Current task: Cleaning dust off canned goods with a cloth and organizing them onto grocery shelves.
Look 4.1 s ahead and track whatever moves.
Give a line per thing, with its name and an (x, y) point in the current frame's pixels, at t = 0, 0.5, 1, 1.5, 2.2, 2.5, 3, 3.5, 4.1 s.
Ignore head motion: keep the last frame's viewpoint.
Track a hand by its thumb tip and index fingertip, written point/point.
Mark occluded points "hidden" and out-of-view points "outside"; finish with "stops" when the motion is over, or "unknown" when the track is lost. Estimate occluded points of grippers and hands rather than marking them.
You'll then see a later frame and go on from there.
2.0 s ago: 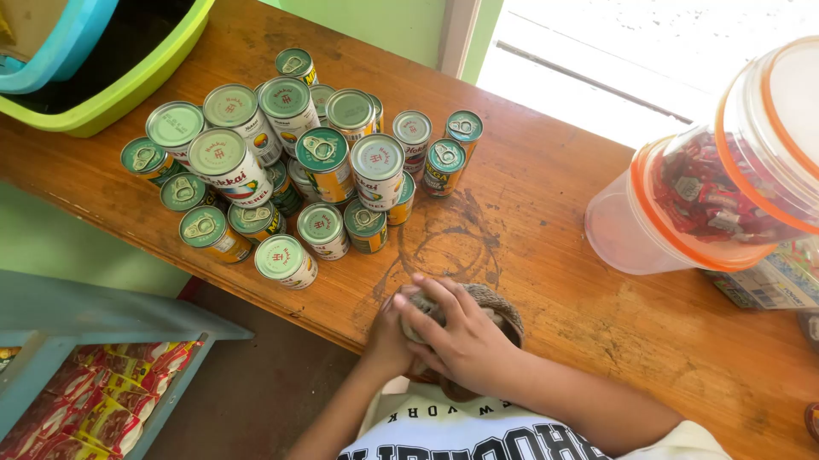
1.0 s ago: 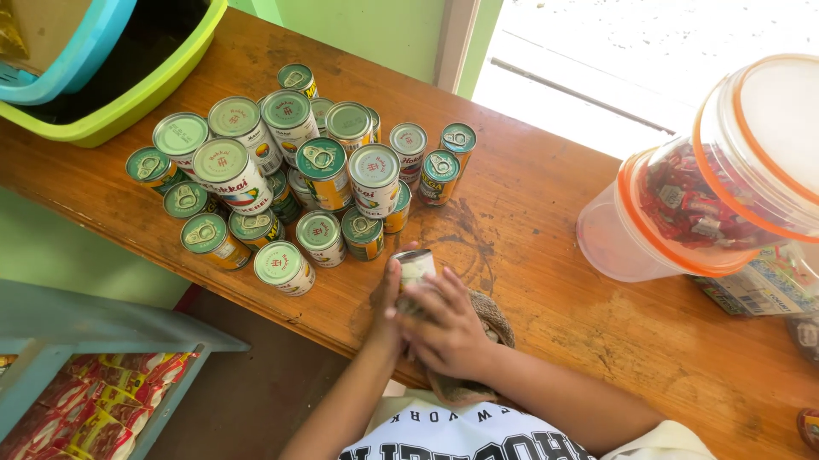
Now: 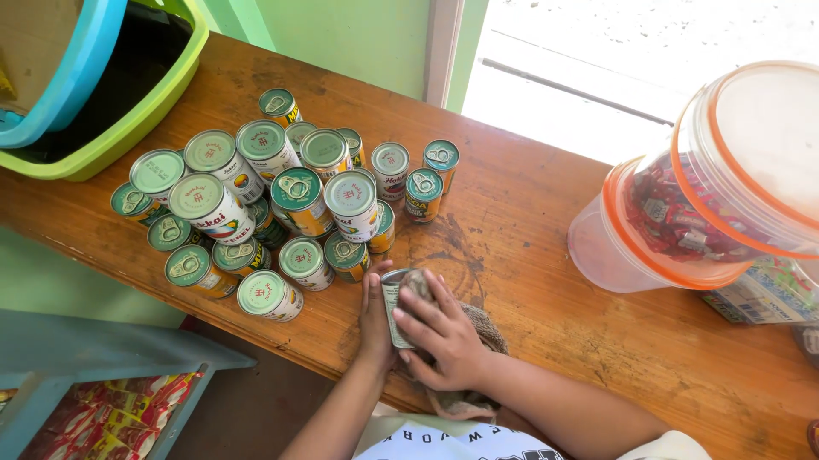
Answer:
white Hokkai mackerel can: (401, 307) (395, 288) (407, 298) (406, 291) (398, 276) (391, 292) (395, 291) (391, 292) (370, 292)
brown-grey cleaning cloth: (467, 355) (463, 337) (465, 341) (445, 366) (461, 350) (449, 363) (449, 361) (448, 360) (455, 336)
left hand: (370, 280)/(392, 264) (368, 288)/(397, 262) (387, 276)/(395, 255) (385, 275)/(405, 253) (371, 275)/(392, 262) (368, 290)/(382, 255) (380, 294)/(393, 263) (381, 294)/(375, 255) (348, 296)/(364, 267)
right hand: (404, 351)/(393, 312) (387, 371)/(370, 331) (393, 357)/(387, 315) (395, 328)/(413, 251) (397, 327)/(381, 298) (391, 336)/(404, 264) (395, 336)/(407, 275) (398, 330)/(411, 285) (402, 355)/(391, 302)

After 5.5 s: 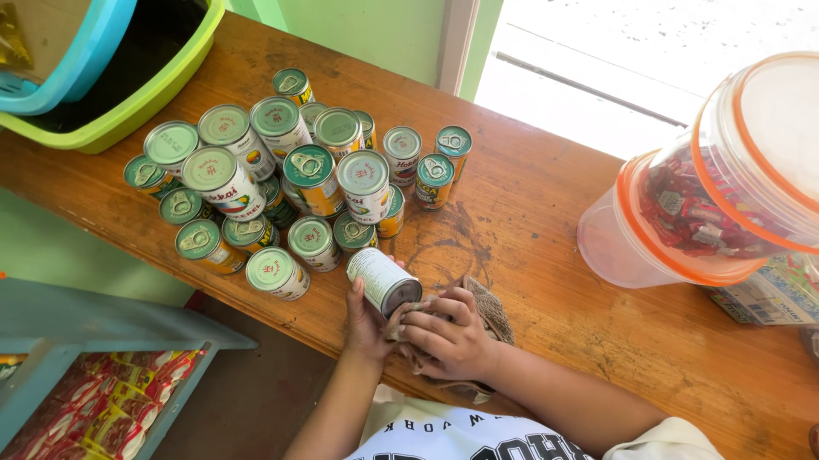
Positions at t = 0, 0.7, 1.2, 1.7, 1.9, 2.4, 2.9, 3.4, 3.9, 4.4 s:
white Hokkai mackerel can: (384, 282) (393, 280) (394, 276) (385, 308) (375, 331) (369, 311) stops
white Hokkai mackerel can: (365, 187) (365, 187) (365, 187) (365, 187) (365, 187) (365, 187) (375, 182) (433, 275) (470, 295) (455, 289)
brown-grey cleaning cloth: (463, 330) (459, 341) (457, 340) (464, 352) (468, 315) (468, 316) (468, 318) (504, 305) (532, 321) (526, 305)
left hand: (357, 282)/(385, 260) (374, 281)/(398, 263) (375, 278)/(404, 262) (387, 333)/(362, 274) (400, 347)/(369, 296) (378, 336)/(330, 255) (405, 199)/(344, 147) (482, 296)/(407, 235) (483, 308)/(463, 262) (487, 299)/(450, 261)
right hand: (403, 347)/(400, 328) (404, 345)/(410, 301) (412, 320)/(422, 285) (424, 309)/(432, 306) (455, 269)/(456, 262) (463, 256)/(460, 261) (449, 255)/(452, 267) (537, 229)/(518, 245) (483, 271)/(479, 248) (466, 290)/(465, 271)

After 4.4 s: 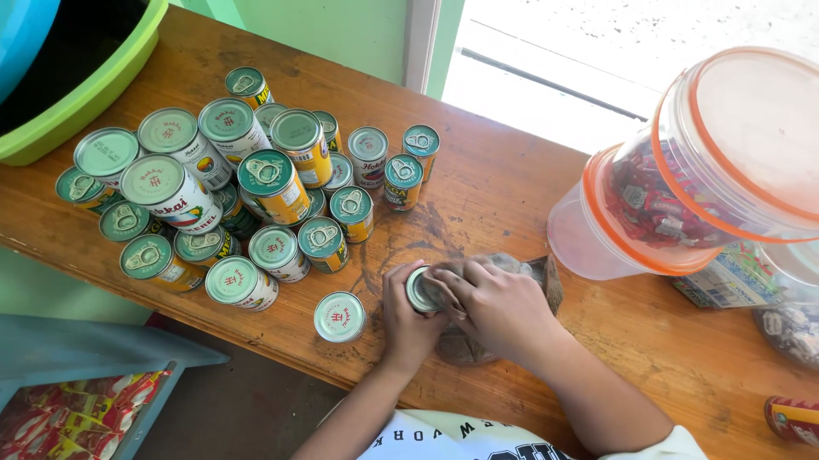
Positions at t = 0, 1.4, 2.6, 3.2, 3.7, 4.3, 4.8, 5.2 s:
brown-grey cleaning cloth: (499, 304) (482, 347) (482, 340) (483, 332) (475, 339) (471, 339) (477, 335) (478, 337)
left hand: (460, 299)/(421, 263) (462, 310)/(417, 269) (464, 316)/(429, 275) (450, 304)/(424, 269) stops
right hand: (438, 293)/(437, 273) (450, 330)/(412, 302) (470, 328)/(438, 315) (473, 323)/(456, 309) (454, 298)/(433, 283) (451, 315)/(425, 272) (449, 316)/(441, 288) (451, 318)/(443, 288)

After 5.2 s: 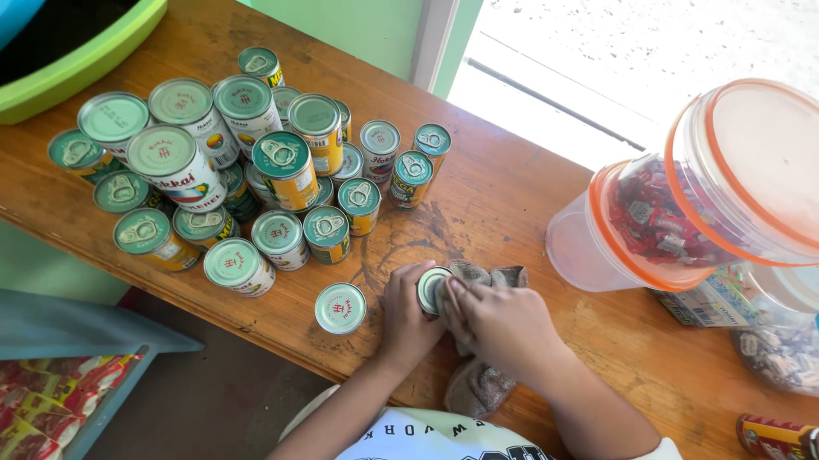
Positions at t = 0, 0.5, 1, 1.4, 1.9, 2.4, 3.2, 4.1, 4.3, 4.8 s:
white Hokkai mackerel can: (434, 291) (438, 285) (451, 298) (428, 288) (428, 288) (427, 288) hidden (388, 267) (394, 283) (395, 285)
brown-grey cleaning cloth: (484, 339) (487, 328) (490, 346) (501, 327) (469, 283) (467, 299) stops
left hand: (458, 300)/(433, 262) (458, 301)/(429, 261) (463, 300)/(451, 269) (449, 299)/(421, 260) (454, 300)/(414, 258) (451, 300)/(421, 260) (378, 264)/(391, 247) (369, 266)/(407, 255) stops
right hand: (458, 317)/(453, 287) (449, 335)/(435, 302) (470, 318)/(488, 308) (508, 276)/(498, 276) (414, 320)/(395, 296) (449, 250)/(432, 239) (398, 318)/(383, 274) (407, 321)/(389, 279) (410, 306)/(414, 243) (402, 325)/(389, 283)

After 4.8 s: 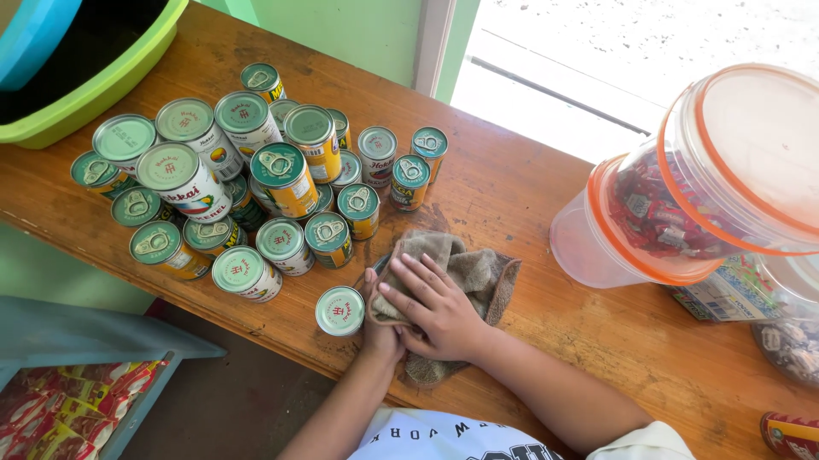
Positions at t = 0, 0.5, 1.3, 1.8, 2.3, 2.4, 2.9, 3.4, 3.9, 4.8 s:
white Hokkai mackerel can: (390, 287) (391, 289) (413, 282) (412, 293) (412, 295) (413, 293) (415, 296) (413, 295) (422, 303) (418, 292)
brown-grey cleaning cloth: (450, 294) (454, 294) (457, 297) (460, 304) (458, 310) (457, 310) (458, 305) (455, 309) (459, 310) (453, 308)
left hand: (368, 273)/(401, 260) (366, 269)/(390, 258) (402, 271)/(406, 238) (380, 263)/(393, 252) (375, 259)/(405, 250) (363, 264)/(402, 244) (383, 265)/(408, 248) (396, 270)/(410, 255) (393, 268)/(413, 247) (400, 270)/(416, 252)
right hand: (395, 325)/(378, 285) (404, 305)/(395, 259) (443, 266)/(432, 238) (435, 256)/(415, 224) (419, 267)/(409, 250) (430, 255)/(419, 241) (441, 260)/(422, 254) (434, 266)/(420, 254) (442, 246)/(429, 248) (433, 252)/(435, 232)

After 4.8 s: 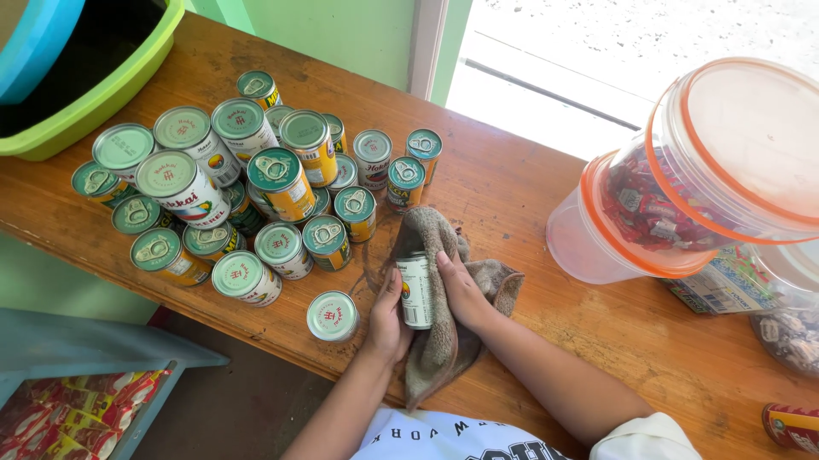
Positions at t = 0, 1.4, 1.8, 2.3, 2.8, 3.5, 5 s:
white Hokkai mackerel can: (416, 290) (410, 286) (405, 282) (403, 285) (394, 267) (401, 262) (339, 433)
brown-grey cleaning cloth: (450, 304) (456, 298) (459, 300) (461, 306) (448, 305) (463, 289) (412, 438)
left hand: (396, 268)/(412, 251) (395, 270)/(412, 245) (379, 261)/(395, 242) (387, 263)/(402, 254) (386, 242)/(398, 241) (380, 248)/(391, 248) outside/(305, 446)
right hand: (429, 249)/(430, 230) (442, 265)/(493, 224) (405, 332)/(416, 323) (411, 311)/(400, 276) (393, 312)/(385, 283) (413, 285)/(403, 278) (381, 394)/(381, 385)

